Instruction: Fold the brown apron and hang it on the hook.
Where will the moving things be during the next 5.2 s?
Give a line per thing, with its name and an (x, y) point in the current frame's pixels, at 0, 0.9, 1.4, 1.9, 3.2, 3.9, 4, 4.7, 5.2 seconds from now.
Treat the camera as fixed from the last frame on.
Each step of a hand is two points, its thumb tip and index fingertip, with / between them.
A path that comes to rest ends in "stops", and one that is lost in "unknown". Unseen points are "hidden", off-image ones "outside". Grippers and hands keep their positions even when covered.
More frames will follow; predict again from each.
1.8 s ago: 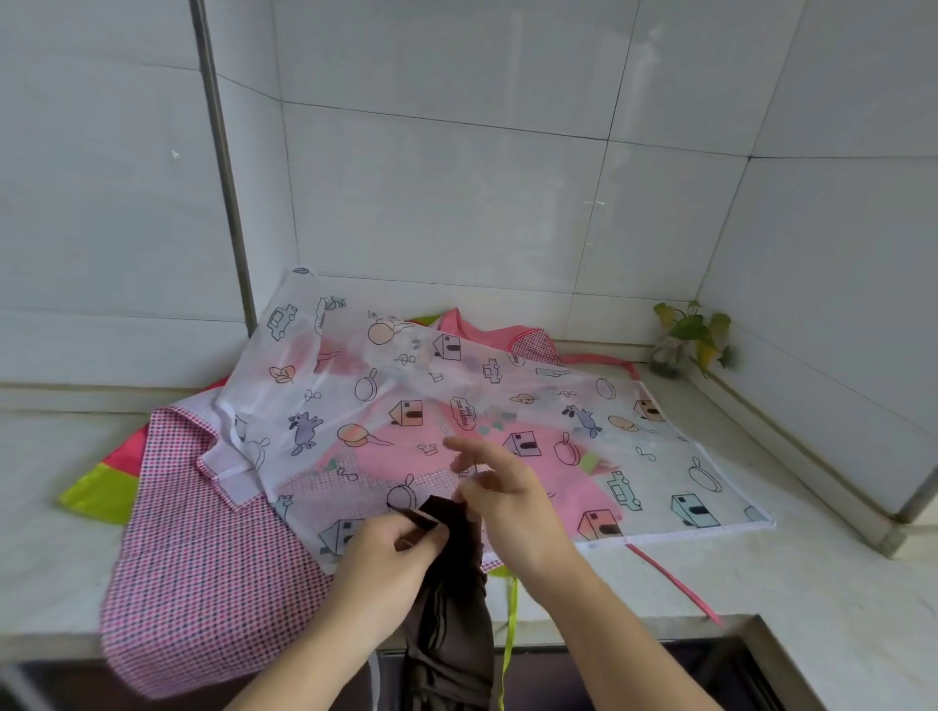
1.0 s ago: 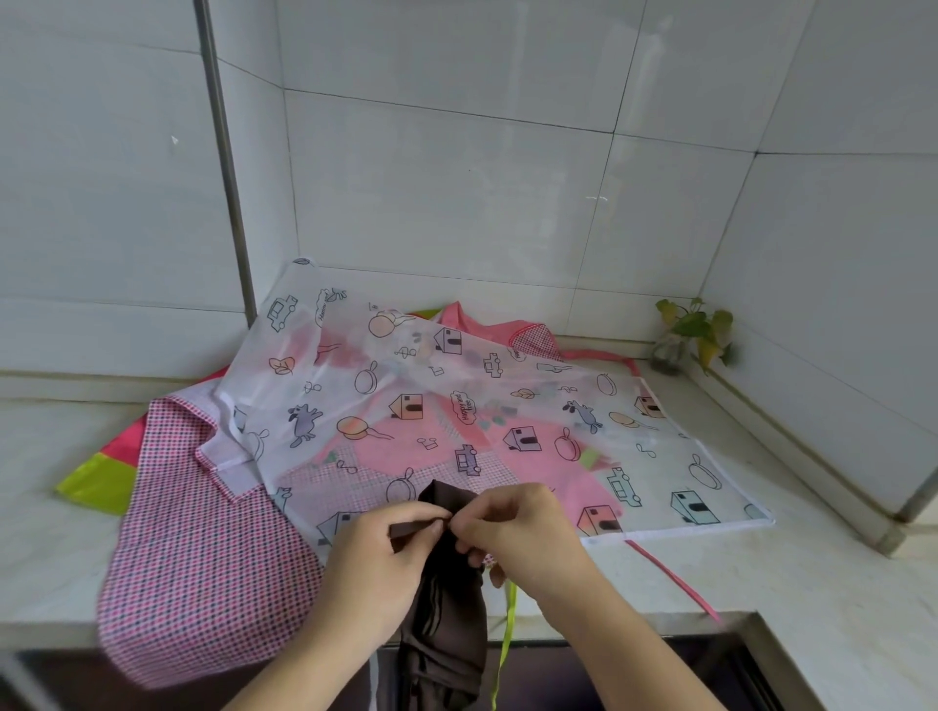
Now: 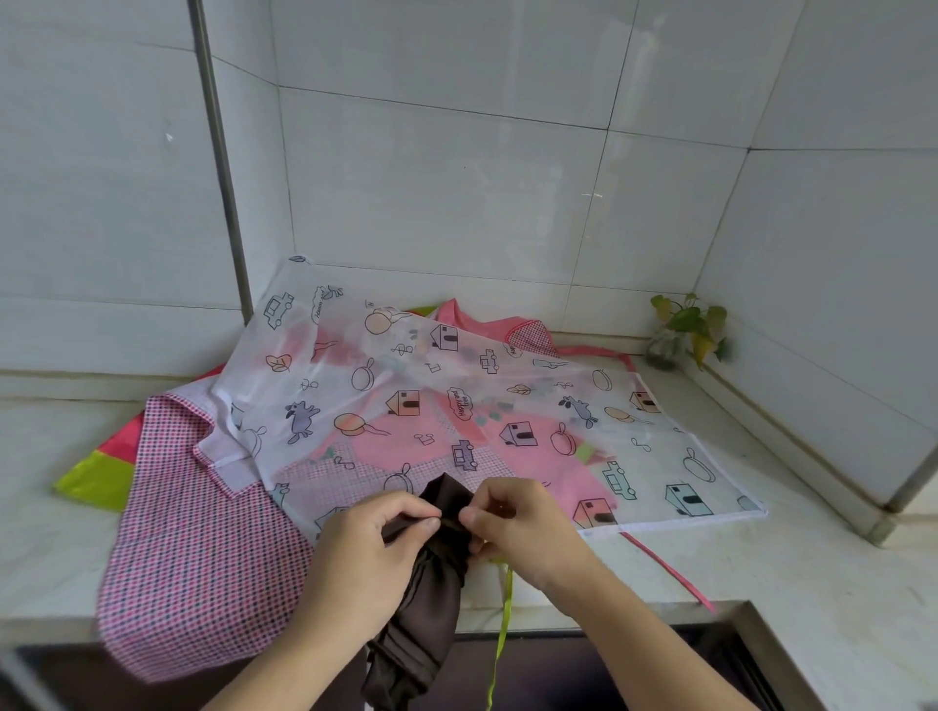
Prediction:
brown apron: (422, 591) (403, 587) (409, 584) (435, 582) (442, 563) (426, 508) (442, 524) (404, 579) (411, 581)
left hand: (434, 523)/(441, 519) (384, 539)/(390, 547) (408, 537)/(405, 555) (401, 528)/(406, 556) (447, 523)/(464, 519) (416, 471)/(427, 467) (433, 490)/(446, 486) (387, 523)/(372, 548) (402, 513)/(386, 543)
right hand: (466, 515)/(475, 532) (529, 535)/(527, 542) (476, 550)/(476, 540) (477, 515)/(484, 535) (463, 539)/(465, 516) (495, 574)/(491, 521) (496, 509)/(515, 464) (435, 533)/(413, 505) (433, 523)/(439, 521)

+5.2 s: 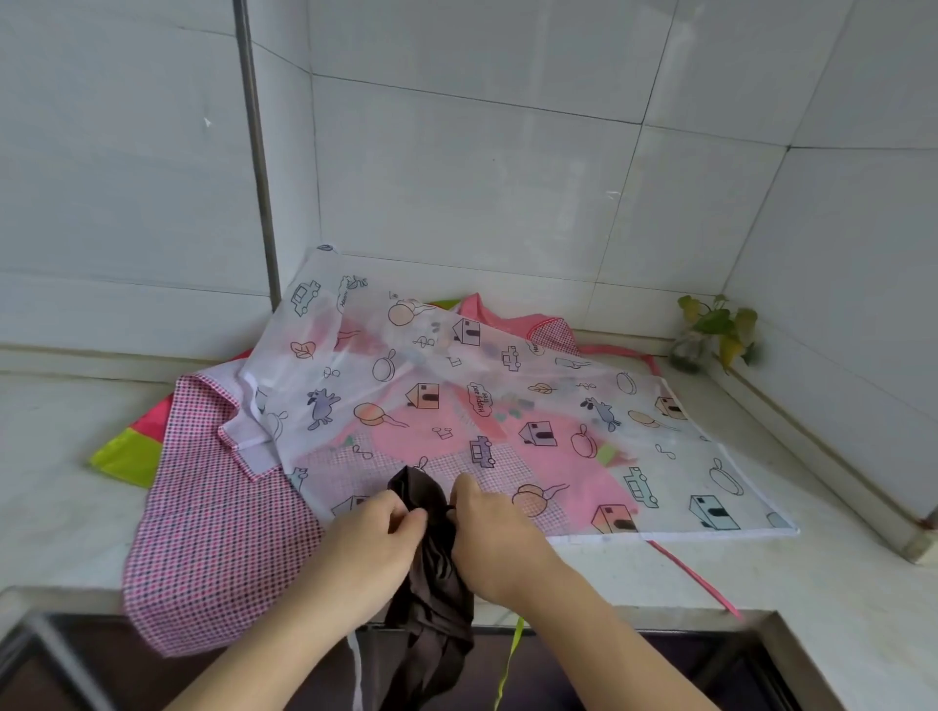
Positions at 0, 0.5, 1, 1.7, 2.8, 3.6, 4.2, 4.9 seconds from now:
brown apron: (434, 572) (441, 578) (437, 571) (441, 577) (450, 591) (433, 591) (427, 601) (430, 603)
left hand: (427, 504)/(410, 534) (425, 524)/(418, 519) (410, 508)/(396, 543) (413, 499)/(414, 545) (448, 504)/(463, 503) (437, 503)/(446, 497) (447, 507)/(454, 498) (441, 511)/(444, 504)
right hand: (456, 516)/(463, 514) (454, 547)/(454, 559) (506, 532)/(492, 542) (492, 511)/(495, 542) (477, 506)/(475, 527) (463, 509)/(450, 511) (449, 521)/(456, 518) (445, 528)/(453, 523)

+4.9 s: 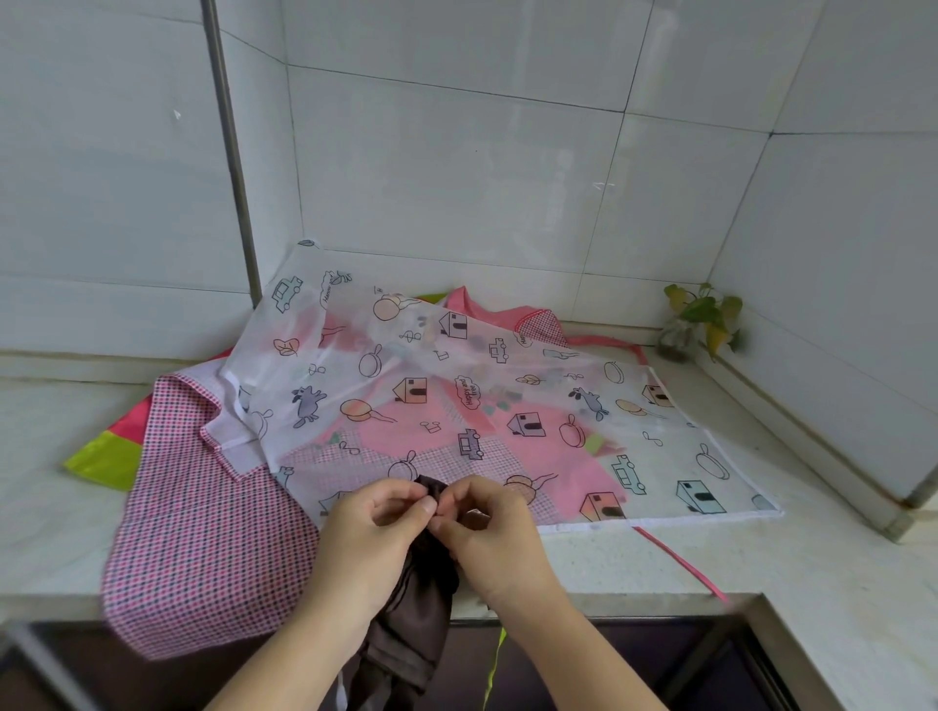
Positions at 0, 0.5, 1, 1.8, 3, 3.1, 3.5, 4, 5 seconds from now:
brown apron: (416, 598) (420, 606) (422, 607) (416, 605) (436, 605) (444, 605) (450, 599) stops
left hand: (426, 505)/(429, 498) (443, 510)/(459, 518) (445, 509)/(460, 518) (459, 522)/(456, 503) (453, 523)/(459, 513) (451, 517)/(454, 515) (443, 522)/(451, 524) (430, 527)/(450, 524) (441, 512)/(433, 528)
right hand: (431, 522)/(438, 517) (458, 500)/(455, 506) (463, 491)/(447, 468) (461, 524)/(440, 512) (483, 518)/(458, 508) (478, 519)/(455, 506) (472, 523)/(456, 520) (476, 525)/(459, 525) (487, 538)/(480, 526)

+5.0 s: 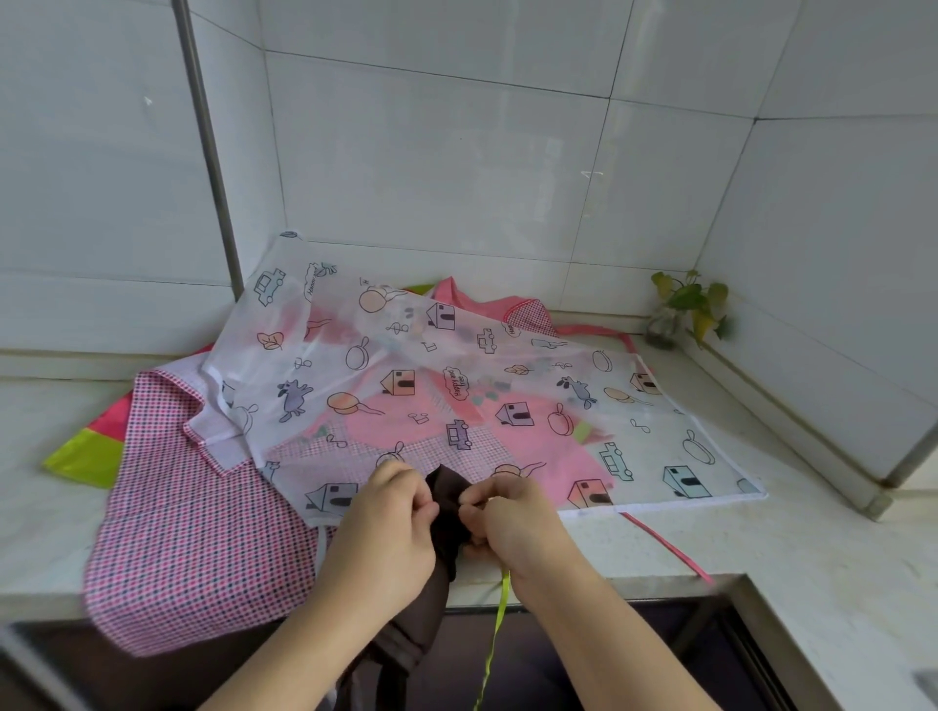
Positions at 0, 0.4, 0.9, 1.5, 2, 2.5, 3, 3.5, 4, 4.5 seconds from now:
brown apron: (432, 583) (424, 574) (437, 557) (494, 511) (593, 657) (855, 705) outside outside outside outside
left hand: (428, 502)/(420, 517) (407, 511)/(408, 523) (439, 494)/(425, 515) (429, 501)/(455, 476) (604, 552)/(615, 488) (861, 525)/(929, 546) outside outside outside outside
right hand: (475, 526)/(467, 515) (475, 522)/(483, 504) (468, 483)/(470, 484) (534, 505)/(551, 535) (604, 517)/(572, 512) outside outside outside outside outside

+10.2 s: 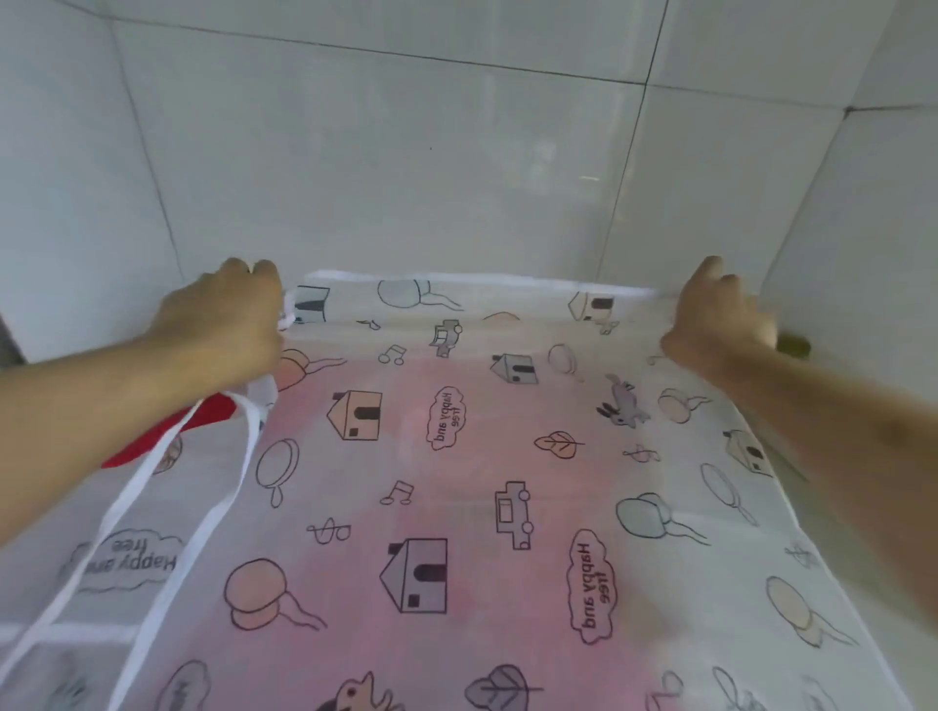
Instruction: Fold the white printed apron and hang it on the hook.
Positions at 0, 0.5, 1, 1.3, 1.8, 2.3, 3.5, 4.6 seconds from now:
white printed apron: (469, 542) (462, 605) outside outside outside outside outside (495, 623)
left hand: (256, 338)/(248, 311) (421, 628)/(403, 518) outside/(231, 704) outside outside (7, 660)/outside outside (374, 516)/(386, 475)
right hand: (684, 342)/(709, 296) (476, 620)/(495, 533) outside outside unknown

